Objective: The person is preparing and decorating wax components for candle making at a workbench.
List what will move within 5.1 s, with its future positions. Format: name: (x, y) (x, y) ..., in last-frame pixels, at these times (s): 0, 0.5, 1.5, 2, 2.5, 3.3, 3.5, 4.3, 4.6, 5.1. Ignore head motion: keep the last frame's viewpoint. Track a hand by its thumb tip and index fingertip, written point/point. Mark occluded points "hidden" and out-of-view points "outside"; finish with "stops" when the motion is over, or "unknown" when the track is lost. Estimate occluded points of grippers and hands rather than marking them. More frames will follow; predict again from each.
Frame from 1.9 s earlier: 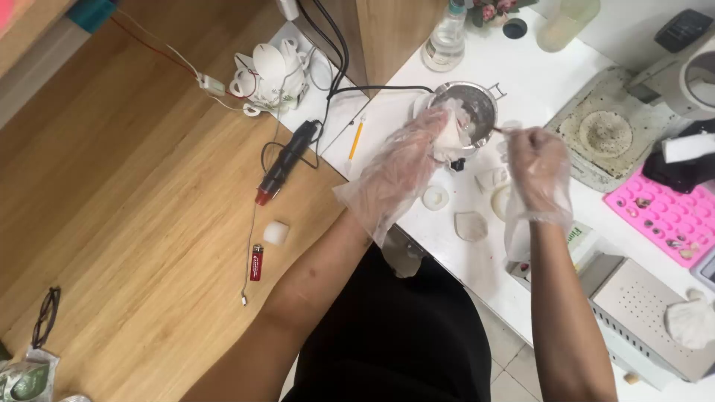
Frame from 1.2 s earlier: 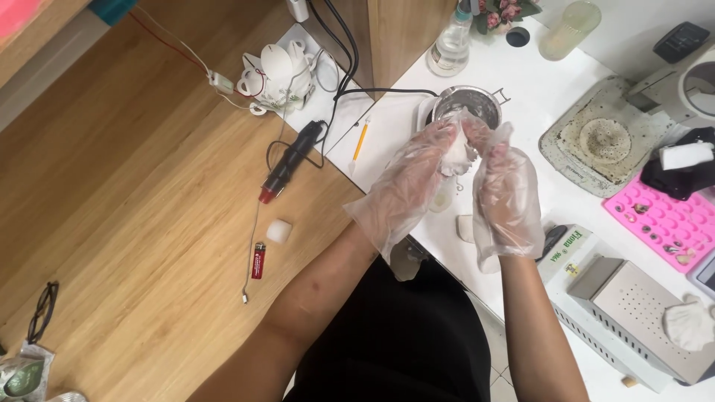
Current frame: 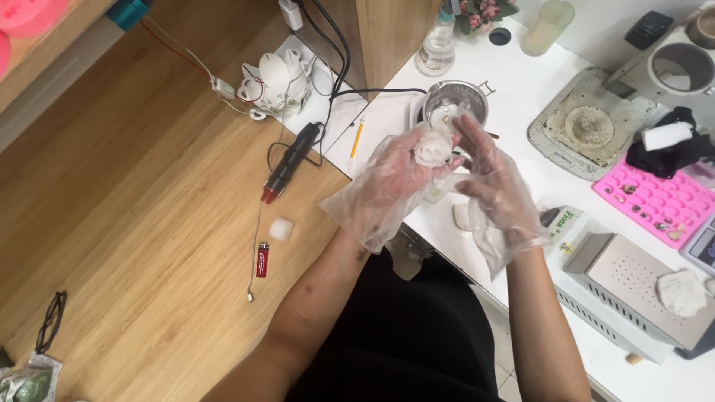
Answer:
white wax flower: (432, 148) (447, 160) (449, 163) (460, 180) (449, 192) (439, 188) (442, 187) (450, 199) (442, 198) (450, 207)
left hand: (420, 129)/(443, 122) (447, 156)/(462, 137) (420, 166)/(449, 149) (422, 194)/(453, 172) (419, 196)/(433, 163) (407, 173)/(434, 156) (408, 177)/(438, 158) (414, 204)/(426, 202) (414, 201)/(440, 182) (418, 205)/(442, 182)
right hand: (454, 190)/(465, 115) (441, 193)/(451, 135) (440, 217)/(469, 142) (438, 207)/(470, 159) (442, 243)/(481, 160) (423, 220)/(462, 181) (422, 216)/(466, 176) (409, 236)/(448, 179) (443, 240)/(457, 187) (483, 197)/(487, 188)

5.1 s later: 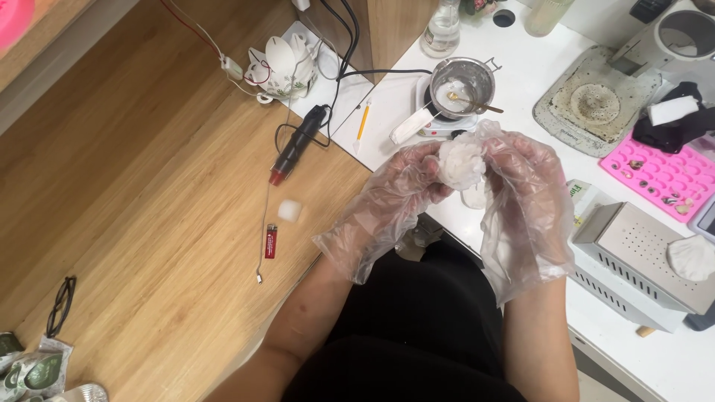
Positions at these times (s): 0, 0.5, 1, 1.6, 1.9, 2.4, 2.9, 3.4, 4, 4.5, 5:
white wax flower: (461, 163) (463, 158) (455, 149) (438, 141) (420, 125) (379, 121) (387, 113) (386, 117) (394, 121) (391, 114) (399, 106)
long gold spoon: (475, 104) (475, 104) (475, 104) (469, 109) (468, 110) (466, 112) (463, 82) (471, 101) (461, 110) stops
left hand: (430, 160)/(452, 145) (432, 158)/(459, 140) (426, 151)/(453, 136) (414, 156)/(433, 128) (394, 134)/(417, 122) (380, 125)/(381, 108) (384, 112)/(383, 104) (380, 117)/(380, 107) (385, 117)/(388, 114) (383, 109)/(385, 107) (398, 111)/(398, 94)
right hand: (494, 147)/(498, 140) (503, 142)/(496, 145) (522, 135)/(488, 127) (408, 165)/(426, 131) (390, 161)/(421, 101) (488, 122)/(500, 144) (480, 78)/(485, 100) (477, 86)/(487, 105) (456, 148)/(444, 155) (432, 141)/(447, 145) (436, 145)/(452, 152)

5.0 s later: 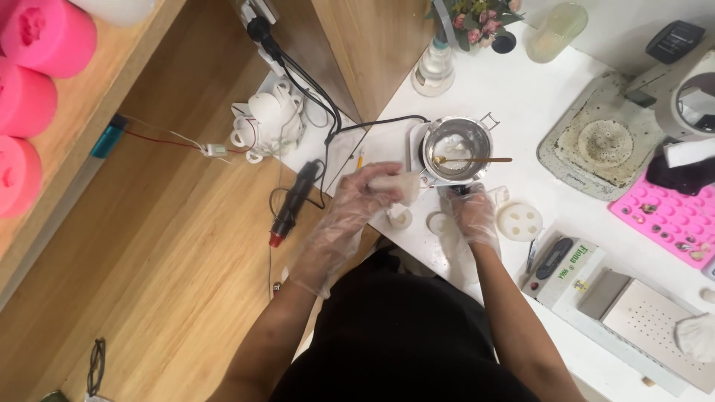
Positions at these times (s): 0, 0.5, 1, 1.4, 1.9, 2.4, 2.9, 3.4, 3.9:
white wax flower: (402, 186) (396, 184) (392, 185) (391, 183) (387, 180) (399, 185) (412, 180) (457, 153) (465, 157)
long gold spoon: (474, 160) (468, 153) (482, 162) (486, 163) (486, 161) (482, 163) (486, 161) (529, 158) (539, 158)
left hand: (400, 197)/(400, 169) (382, 184)/(389, 173) (379, 183)/(384, 173) (372, 182)/(374, 170) (372, 179)/(380, 165) (393, 190)/(398, 168) (417, 183)/(411, 156) (463, 159)/(457, 133) (473, 167)/(477, 131)
right hand: (447, 191)/(465, 192) (503, 152)/(506, 153) (499, 158)/(494, 162) (512, 156)/(508, 162) (510, 156)/(506, 163) (499, 154)/(498, 170) (522, 165)/(513, 168) (594, 172)/(587, 174) (607, 165)/(599, 168)

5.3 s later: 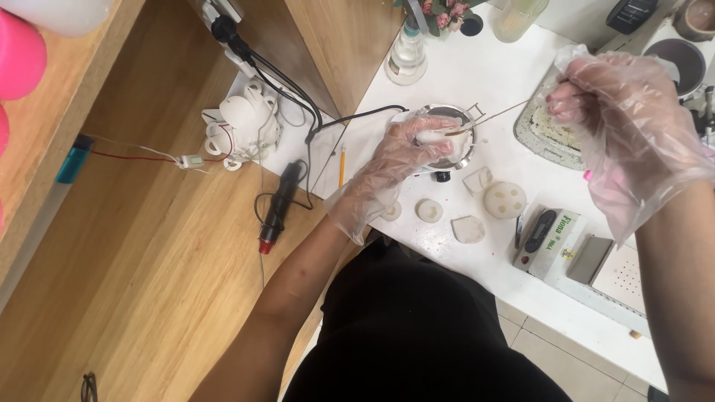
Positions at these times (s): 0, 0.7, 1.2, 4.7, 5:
white wax flower: (447, 144) (456, 131) (447, 124) outside outside
long gold spoon: (497, 115) (511, 104) (511, 115) hidden hidden
left hand: (454, 149)/(458, 128) (443, 130)/(456, 113) (422, 121)/(441, 107) outside outside
right hand: (582, 64)/(572, 77) (613, 84)/(607, 95) (583, 107)/(581, 127) outside outside

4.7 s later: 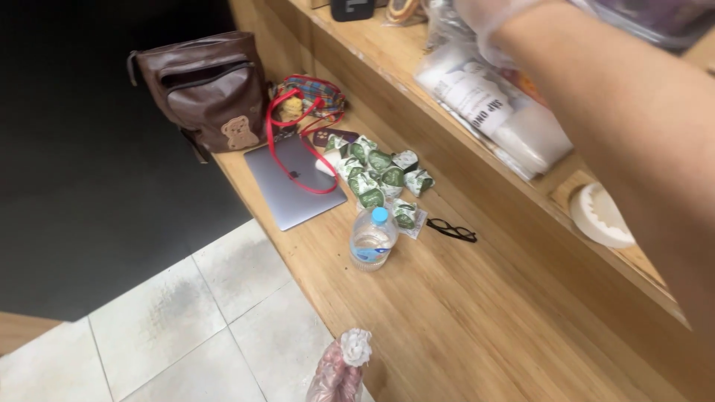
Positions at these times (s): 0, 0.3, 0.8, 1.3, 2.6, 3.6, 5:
white wax flower: (355, 346) (356, 337) (457, 357) outside outside outside outside
blue and gold packet: hidden (196, 9) outside outside hidden hidden hidden
left hand: (341, 357)/(348, 335) (341, 349)/(346, 329) (443, 362)/(455, 344) outside outside outside outside
right hand: (410, 57)/(412, 39) (319, 250)/(325, 231) outside outside outside outside unknown

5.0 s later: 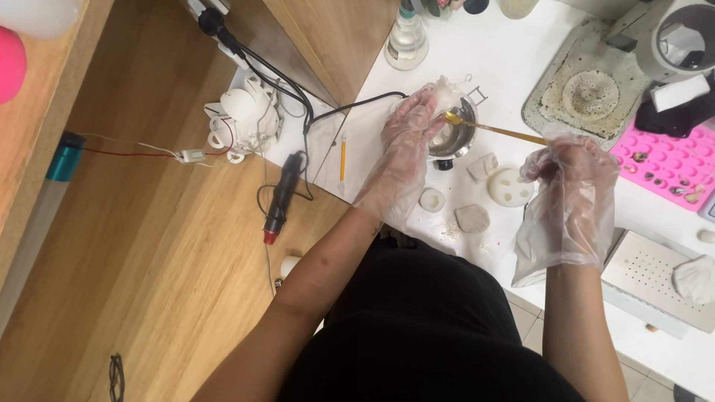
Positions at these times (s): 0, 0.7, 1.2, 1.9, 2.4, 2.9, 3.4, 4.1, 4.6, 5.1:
white wax flower: (445, 103) (450, 99) (449, 99) (443, 96) (448, 98) (449, 100) (436, 96) (444, 90) (489, 117) (480, 139)
long gold spoon: (499, 131) (496, 123) (496, 117) (504, 129) (492, 126) (493, 120) (515, 141) (476, 132) hidden hidden
left hand: (429, 101)/(429, 89) (438, 98)/(437, 87) (436, 100)/(434, 88) (428, 99)/(429, 88) (438, 99)/(437, 90) (438, 103)/(435, 92) (419, 102)/(421, 90) (421, 99)/(438, 83) (451, 130)/(471, 108) (446, 141)/(464, 121)
right hand: (564, 136)/(557, 151) (555, 126)/(544, 143) (553, 120)/(541, 138) (573, 132)/(560, 145) (552, 119)/(540, 137) (562, 105)/(547, 125) (593, 135)/(573, 156) (491, 129)/(502, 144) (444, 157)/(458, 129) (440, 174)/(452, 106)

